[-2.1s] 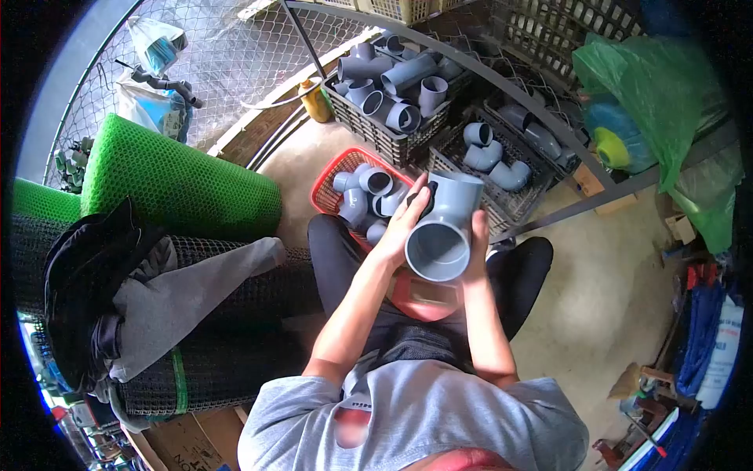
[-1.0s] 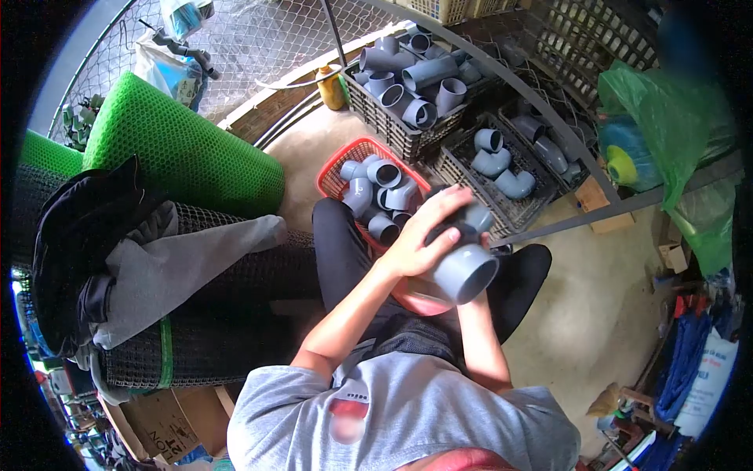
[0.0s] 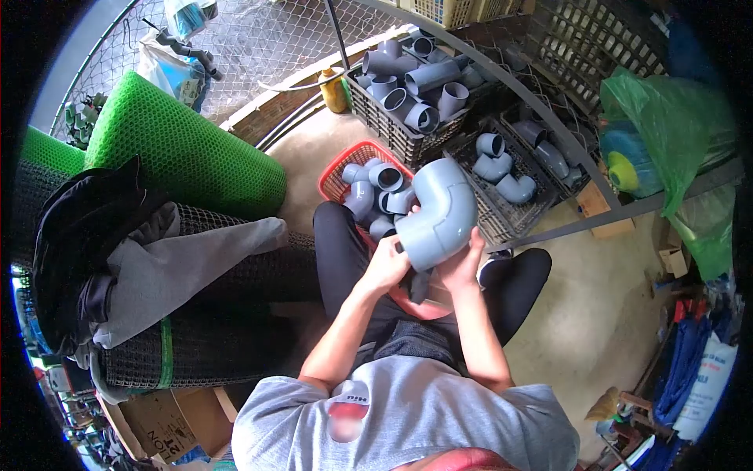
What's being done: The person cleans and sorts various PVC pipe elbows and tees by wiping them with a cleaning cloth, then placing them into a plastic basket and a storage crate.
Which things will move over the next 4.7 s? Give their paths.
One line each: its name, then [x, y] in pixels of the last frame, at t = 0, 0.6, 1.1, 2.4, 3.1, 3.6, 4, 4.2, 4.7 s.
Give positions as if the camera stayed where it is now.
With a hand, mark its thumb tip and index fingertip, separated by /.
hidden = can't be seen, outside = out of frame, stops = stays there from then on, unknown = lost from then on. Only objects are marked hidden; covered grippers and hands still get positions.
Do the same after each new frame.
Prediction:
grey PVC 90-degree elbow: [442, 217] [456, 204] [431, 201] [379, 204] stops
black cleaning cloth: [415, 280] [443, 223] [434, 211] [366, 226] [362, 179] [365, 181] [405, 193] [424, 199] [452, 211]
grey PVC 45-degree elbow: [491, 145] [491, 145] [491, 145] [491, 145] [491, 145] [483, 139] [404, 174] [390, 182] [386, 200]
left hand: [425, 249]/[428, 239] [461, 298]/[481, 269] [475, 262]/[488, 234] [367, 221]/[372, 211] [361, 171]/[362, 167] [362, 167]/[365, 166] [381, 161]/[404, 169] [365, 174]/[395, 167] [362, 202]/[383, 187]
right hand: [477, 228]/[438, 206] [500, 234]/[459, 211] [472, 249]/[447, 230] [384, 208]/[390, 196] [480, 150]/[493, 149] [480, 143]/[483, 148] [427, 205]/[427, 190] [429, 210]/[455, 171] [465, 218]/[465, 197]

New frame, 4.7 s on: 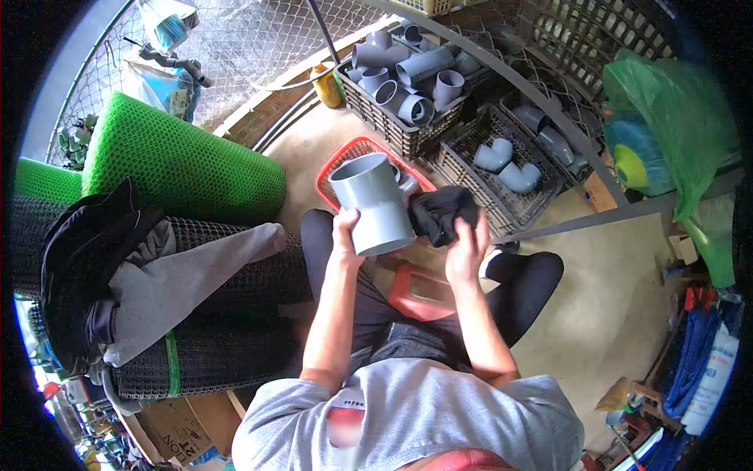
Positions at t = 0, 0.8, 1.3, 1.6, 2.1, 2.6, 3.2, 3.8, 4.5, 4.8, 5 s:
black cleaning cloth: [444, 214] [424, 213] [411, 225] [429, 213] [444, 218] [407, 231] [430, 211] [408, 233] [404, 242] [409, 226] [397, 244]
grey PVC 45-degree elbow: [374, 205] [391, 214] [390, 211] [397, 215] [403, 230] [409, 211] [412, 214] [394, 204] [393, 207] [394, 223] [385, 222]
left hand: [348, 211]/[371, 191] [385, 222]/[372, 179] [383, 203]/[367, 171] [397, 212]/[369, 174] [371, 219]/[378, 184] [393, 210]/[390, 179] [423, 224]/[396, 188] [396, 216]/[367, 186] [381, 209]/[370, 187] [379, 217]/[367, 195] [361, 221]/[360, 199]
right hand: [457, 221]/[458, 198] [433, 227]/[434, 188] [411, 246]/[426, 201] [416, 234]/[438, 191] [438, 226]/[434, 202] [411, 240]/[412, 198] [434, 225]/[442, 185] [416, 249]/[421, 209] [409, 262]/[398, 230] [414, 234]/[411, 203] [409, 248]/[400, 216]

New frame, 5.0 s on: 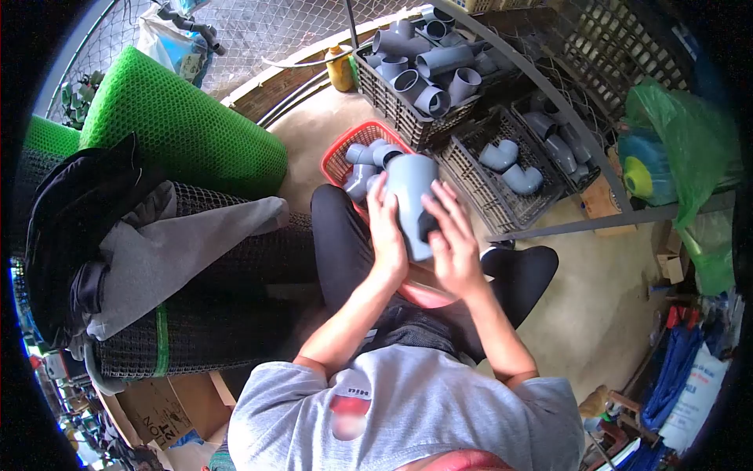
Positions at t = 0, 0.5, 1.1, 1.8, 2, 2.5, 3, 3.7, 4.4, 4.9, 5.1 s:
black cleaning cloth: [428, 221] [446, 218] [497, 205] [475, 243] [486, 236] [440, 262] [479, 236] [421, 260] [448, 159] [406, 161] [415, 159]
grey PVC 45-degree elbow: [412, 200] [421, 201] [434, 213] [438, 253] [446, 242] [429, 214] [398, 200] [412, 206] [440, 218] [415, 204] [421, 204]
left hand: [391, 196]/[387, 175] [385, 184]/[404, 166] [425, 250]/[440, 192] [429, 268]/[441, 210] [442, 274]/[453, 220] [412, 212]/[429, 208] [367, 193]/[409, 189] [412, 221]/[403, 183] [442, 235]/[427, 184] [368, 218]/[421, 189] [371, 217]/[445, 194]
right hand: [440, 227]/[433, 194] [446, 235]/[448, 199] [516, 199]/[508, 178] [460, 276]/[468, 269] [474, 245]/[460, 240] [433, 283]/[435, 264] [503, 263]/[478, 229] [409, 241]/[405, 216] [417, 212]/[426, 168] [436, 208]/[413, 198] [439, 212]/[417, 197]

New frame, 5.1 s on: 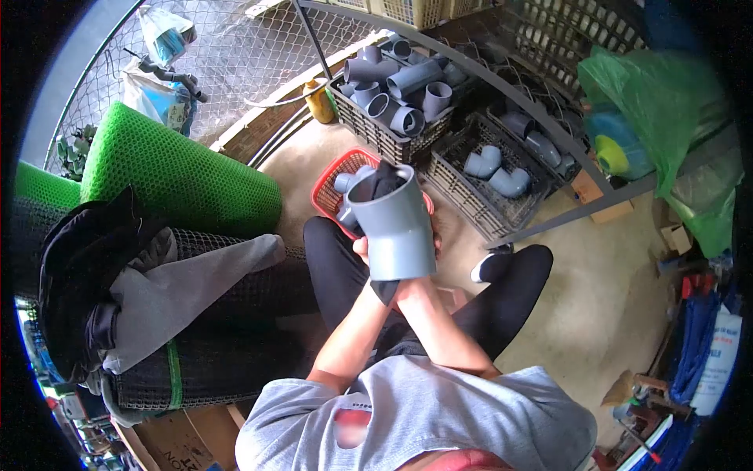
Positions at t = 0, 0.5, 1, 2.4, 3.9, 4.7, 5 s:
black cleaning cloth: [380, 183] [402, 264] [464, 272] [416, 228] [385, 192] [453, 200] [443, 190]
grey PVC 90-degree elbow: [482, 162] [482, 162] [482, 162] [482, 162] [422, 212] [461, 246] [455, 249]
left hand: [347, 242]/[415, 211] [375, 218]/[370, 206] [403, 232]/[370, 227] [418, 212]/[428, 214] [396, 184]/[404, 183] [448, 217]/[461, 187] [446, 234]/[467, 207]
right hand: [409, 229]/[387, 217] [401, 257]/[398, 241] [486, 260]/[476, 256] [450, 192]/[438, 191] [428, 258]/[434, 230] [488, 208]/[444, 193] [476, 222]/[441, 213]

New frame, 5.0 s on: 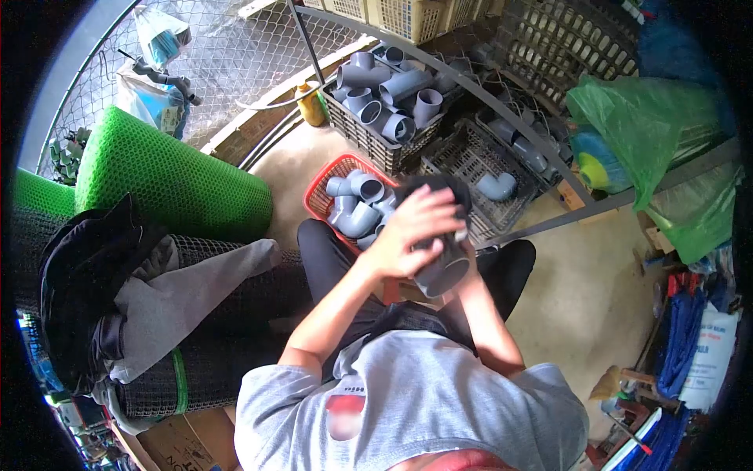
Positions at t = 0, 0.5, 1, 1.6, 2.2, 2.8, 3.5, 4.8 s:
black cleaning cloth: [438, 206] [442, 225] [447, 219] [437, 230] [427, 192] [456, 229] [456, 233] [449, 233]
grey PVC 90-degree elbow: [445, 253] [460, 231] [460, 203] [465, 207] [440, 227] [445, 268] [472, 208] [482, 215]
left hand: [440, 245]/[459, 221] [441, 256]/[451, 221] [456, 264]/[465, 228] [440, 254]/[445, 218] [420, 184]/[430, 191] [452, 272]/[472, 223] [466, 274]/[450, 200] [484, 259]/[476, 214]
right hand: [465, 230]/[433, 222] [470, 235]/[439, 219] [452, 228]/[449, 208] [462, 222]/[454, 208] [444, 250]/[438, 219] [470, 252]/[445, 223] [483, 251]/[461, 221] [490, 242]/[509, 196]

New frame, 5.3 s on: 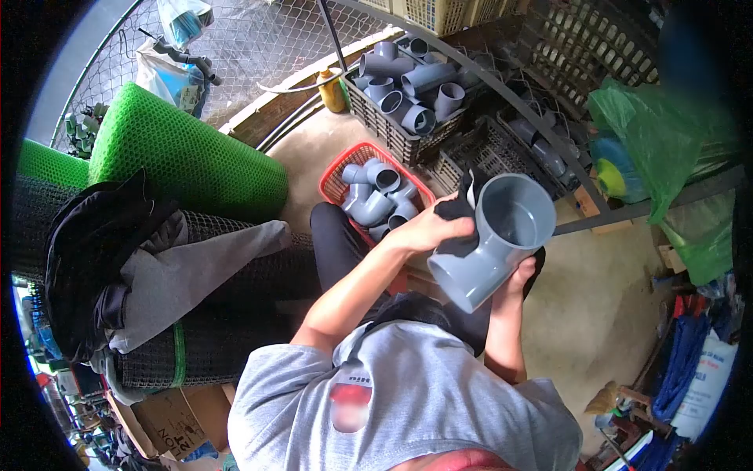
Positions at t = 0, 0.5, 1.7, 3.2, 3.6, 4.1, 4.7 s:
black cleaning cloth: [456, 207] [457, 205] [421, 203] [419, 230] [426, 231] [432, 230] [418, 217]
grey PVC 90-degree elbow: [494, 244] [486, 211] [481, 210] [470, 211] [470, 219] [482, 217] [472, 204]
left hand: [475, 229]/[485, 205] [481, 229]/[446, 165] [432, 186]/[447, 199] [448, 274]/[449, 234] [456, 295]/[470, 256] [452, 296]/[467, 258] [455, 237]/[469, 229]
right hand: [536, 257]/[503, 218] [468, 232]/[496, 205] [500, 204]/[517, 192] [493, 195]/[502, 194] [495, 201]/[502, 195] [517, 219]/[520, 192] [484, 235]/[515, 193]

